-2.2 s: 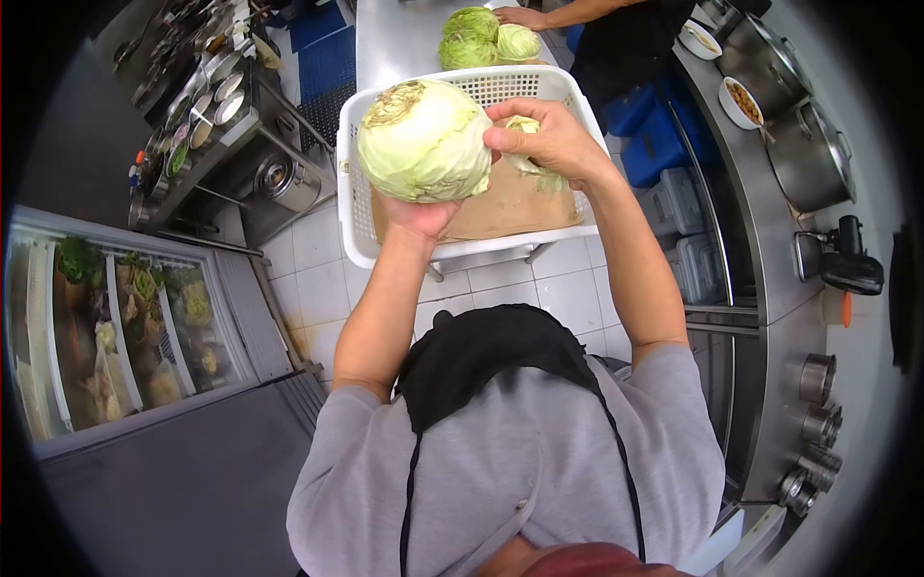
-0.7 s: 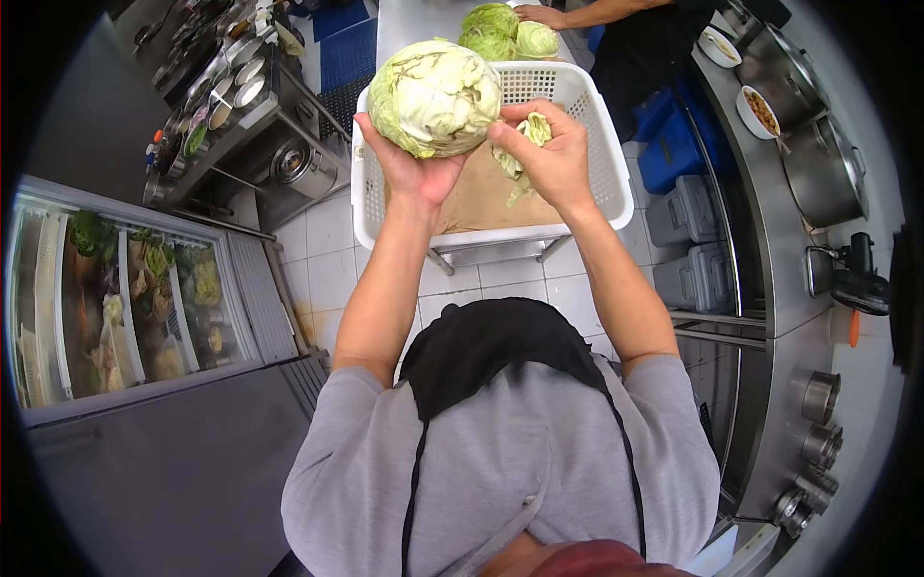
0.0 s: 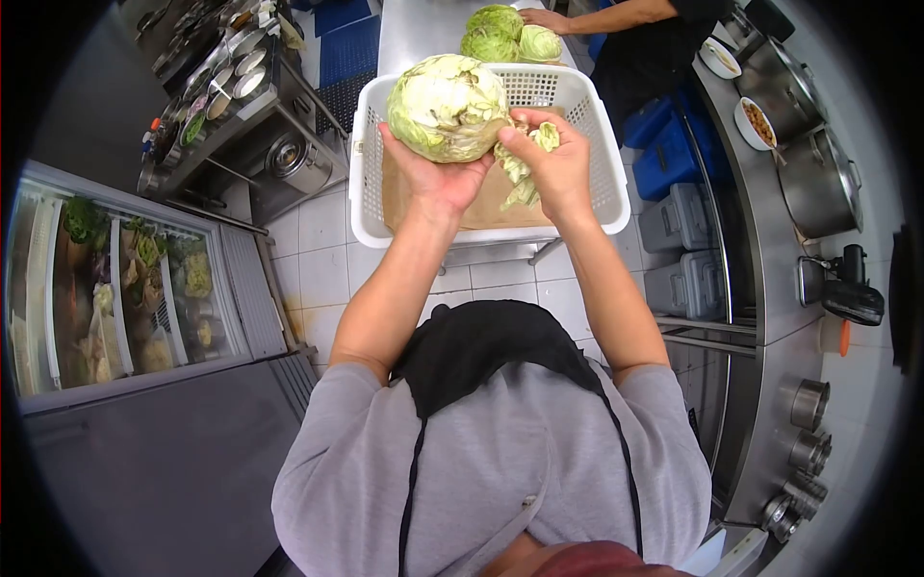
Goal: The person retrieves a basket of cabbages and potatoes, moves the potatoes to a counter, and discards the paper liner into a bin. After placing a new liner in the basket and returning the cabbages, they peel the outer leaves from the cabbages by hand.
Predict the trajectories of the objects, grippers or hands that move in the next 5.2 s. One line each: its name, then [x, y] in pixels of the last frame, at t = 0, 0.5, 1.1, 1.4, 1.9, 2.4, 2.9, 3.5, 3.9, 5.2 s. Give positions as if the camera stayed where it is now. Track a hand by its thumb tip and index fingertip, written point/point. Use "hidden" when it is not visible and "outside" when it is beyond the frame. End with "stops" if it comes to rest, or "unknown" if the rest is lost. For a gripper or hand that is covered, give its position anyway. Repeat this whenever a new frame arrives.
pale cabbage with brown-spotted top: [446, 108] [436, 100] [529, 97] [654, 149] [575, 76] [402, 74] [410, 104] [391, 117] [379, 96] [379, 96]
green cabbage with dark streaks: [489, 48] [489, 48] [489, 48] [489, 48] [489, 48] [489, 48] [489, 48] [489, 48] [470, 47] [447, 40]
small bunch of torn cabbage leaves: [527, 162] [519, 207] [723, 361] [752, 455] hidden hidden hidden hidden hidden hidden
left hand: [375, 127]/[443, 88] [357, 119]/[406, 80] [497, 84]/[543, 84] [626, 122]/[662, 147] [555, 69]/[607, 86] [339, 62]/[378, 52] [385, 99]/[368, 85] [341, 133]/[347, 104] [337, 116]/[349, 89] [395, 31]/[378, 22]
right hand: [508, 129]/[513, 121] [498, 169]/[502, 169] [759, 351]/[746, 352] [753, 450]/[761, 465] [623, 398]/[619, 404] [559, 155]/[567, 124] [415, 137]/[433, 77] [404, 161]/[400, 98] [438, 50]/[454, 30] [422, 4]/outside

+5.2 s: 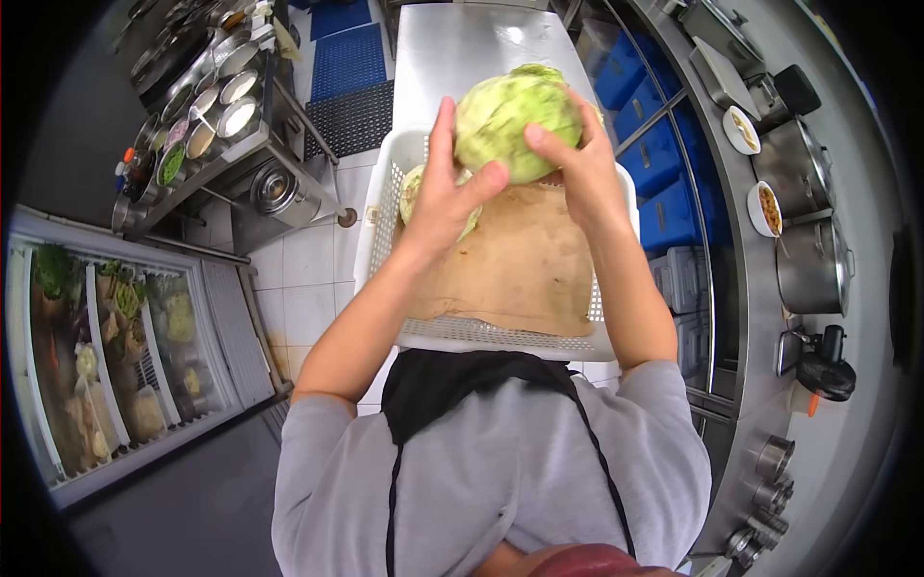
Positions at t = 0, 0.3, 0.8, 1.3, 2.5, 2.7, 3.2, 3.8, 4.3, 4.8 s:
green cabbage with dark streaks: [514, 128] [460, 149] [495, 165] [505, 173] [484, 165] [473, 160] [489, 182] [455, 154] [505, 182] [516, 186]
large bunch of torn cabbage leaves: hidden hidden hidden hidden [612, 198] [611, 234] [632, 212] [577, 286] [642, 187] [654, 226]
left hand: [494, 164]/[450, 111] [392, 146]/[479, 122] [455, 167]/[525, 141] [506, 201]/[514, 152] [443, 195]/[510, 143] [430, 189]/[500, 140] [444, 205]/[523, 148] [416, 180]/[490, 130] [503, 223]/[501, 140] [557, 250]/[491, 142]
right hand: [534, 125]/[552, 90] [545, 181]/[552, 135] [606, 185]/[611, 166] [606, 188]/[609, 180] [598, 185]/[601, 165] [609, 217]/[613, 205] [598, 213]/[618, 183] [575, 303]/[593, 293] [614, 192]/[626, 154] [609, 206]/[624, 193]

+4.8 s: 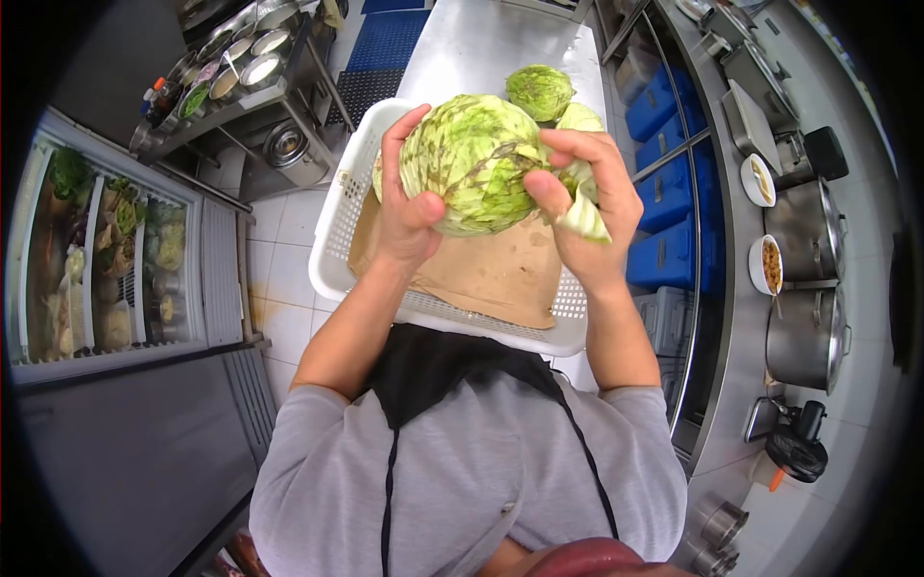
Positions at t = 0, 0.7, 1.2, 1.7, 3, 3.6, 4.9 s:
green cabbage with dark streaks: [474, 164] [463, 150] [434, 138] [457, 156] [486, 156] [485, 180] [489, 180]
large bunch of torn cabbage leaves: [579, 202] [568, 219] [556, 219] [506, 235] [568, 218] [598, 229] [583, 235]
left hand: [439, 198]/[431, 106] [396, 156]/[440, 105] [359, 145]/[439, 113] [368, 150]/[442, 116] [407, 131]/[469, 120] [432, 184]/[477, 132] [508, 246]/[456, 131]
right hand: [525, 172]/[545, 160] [538, 185]/[554, 174] [578, 203]/[574, 190] [478, 224]/[501, 188] [522, 206]/[551, 212] [587, 195]/[606, 205] [543, 202]/[561, 183]

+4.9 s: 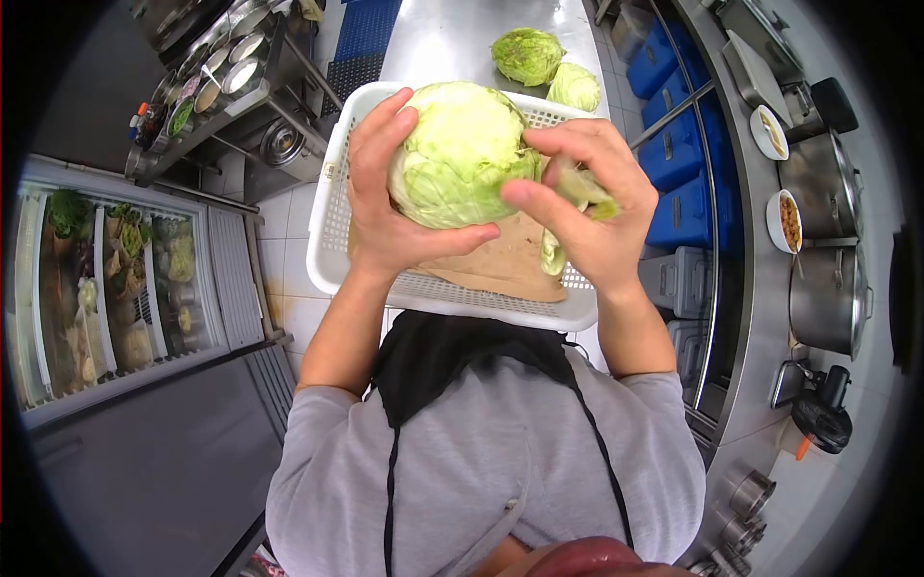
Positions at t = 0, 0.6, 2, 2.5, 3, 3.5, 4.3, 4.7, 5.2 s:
green cabbage with dark streaks: [461, 156] [463, 164] [462, 169] [475, 151] [474, 166] [461, 173] [478, 188] [477, 188] [470, 179]
large bunch of torn cabbage leaves: [572, 205] [570, 194] [554, 181] [559, 196] [562, 212] [583, 190] [591, 185] [593, 183] [584, 195]
left hand: [495, 223]/[413, 109] [477, 239]/[409, 105] [420, 197]/[433, 119] [401, 134]/[447, 112] [408, 146]/[460, 124] [402, 176]/[445, 126] [493, 254]/[443, 130] [493, 256]/[441, 131] [467, 243]/[413, 118]
right hand: [522, 172]/[540, 148] [557, 149]/[553, 135] [541, 130]/[529, 120] [543, 149]/[525, 138] [552, 195]/[549, 170] [552, 161]/[554, 145] [542, 164]/[542, 150] [547, 165]/[545, 162] [556, 180]/[551, 159]

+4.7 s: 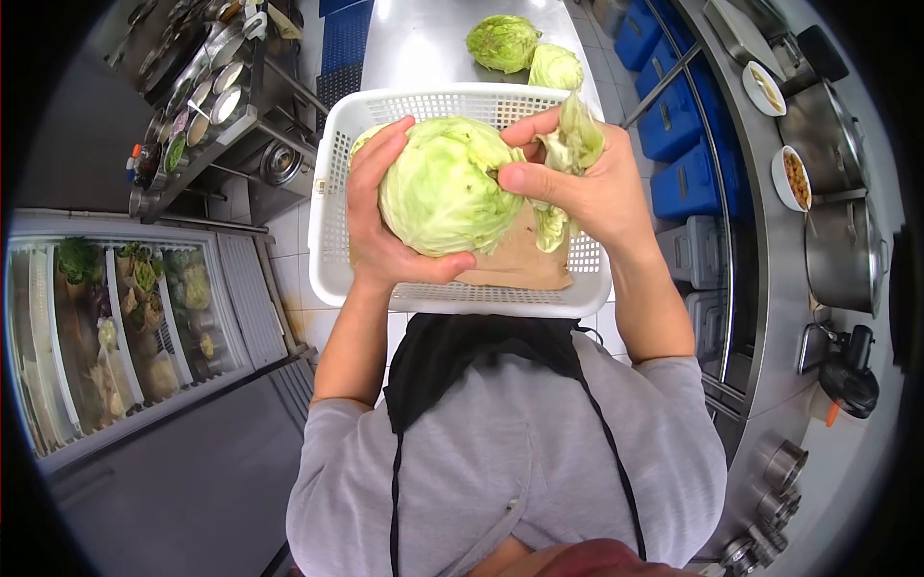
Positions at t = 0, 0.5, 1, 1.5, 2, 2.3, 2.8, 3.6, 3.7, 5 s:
green cabbage with dark streaks: [449, 186] [438, 178] [430, 173] [417, 166] [405, 151] [412, 157] [412, 160] [448, 165] [454, 172] [483, 179]
large bunch of torn cabbage leaves: [566, 163] [562, 177] [570, 199] [573, 249] [537, 218] [511, 215] [556, 220] [536, 193] [560, 167] [533, 194]
left hand: [477, 251]/[402, 136] [442, 243]/[380, 127] [356, 193]/[411, 127] [327, 197]/[409, 127] [326, 187]/[372, 117] [338, 191]/[381, 119] [356, 164]/[427, 121] [370, 161]/[450, 136] [380, 162]/[457, 141] [494, 213]/[476, 142]
right hand: [513, 151]/[513, 148] [527, 166]/[522, 144] [562, 154]/[541, 128] [569, 295]/[561, 267] [500, 194]/[495, 187] [466, 202]/[467, 198] [557, 191]/[529, 201] [513, 181]/[522, 155] [540, 155]/[547, 137] [511, 176]/[508, 164]

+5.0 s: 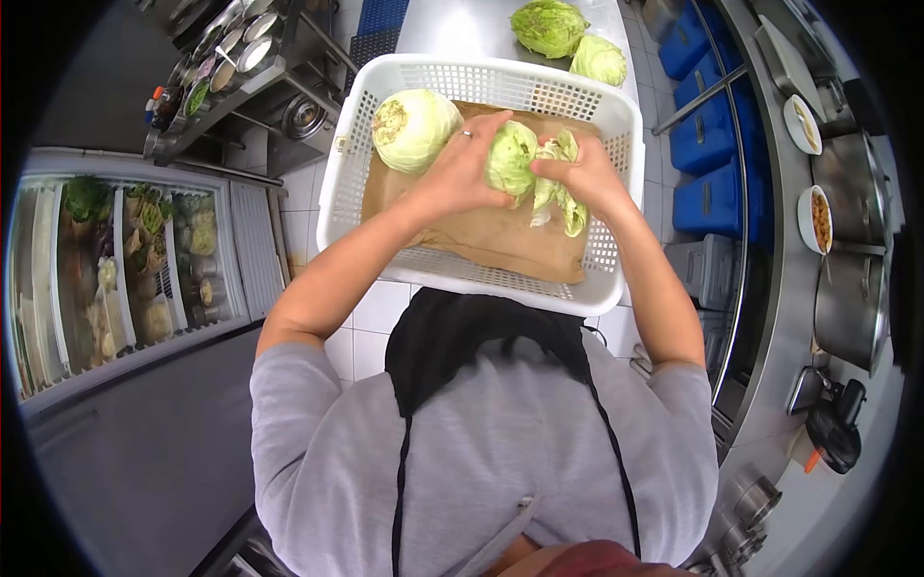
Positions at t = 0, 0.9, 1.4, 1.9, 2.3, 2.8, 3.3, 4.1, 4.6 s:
green cabbage with dark streaks: [508, 159] [508, 147] [508, 147] [508, 147] [508, 147] [508, 147] [508, 147] [518, 146] [502, 120]
green cabbage with loose leaves: [549, 27] [549, 27] [549, 27] [549, 27] [549, 27] [549, 27] [537, 23] [583, 40] [619, 114]
large bunch of torn cabbage leaves: [557, 182] [649, 183] [710, 317] [650, 450] [596, 472] hidden hidden hidden hidden
left hand: [514, 195]/[507, 120] [656, 224]/[683, 151] [663, 355]/[733, 294] [650, 333]/[703, 278] [608, 285]/[641, 235] [532, 299]/[568, 262] [502, 267]/[508, 224] [514, 181]/[543, 122] [517, 147]/[519, 88]
right hand: [537, 160]/[535, 148] [684, 140]/[640, 126] [739, 304]/[720, 264] [670, 469]/[670, 447] [593, 483]/[595, 460] [709, 180]/[688, 183] [547, 46]/outside [639, 31]/[591, 9] [684, 123]/[616, 84]

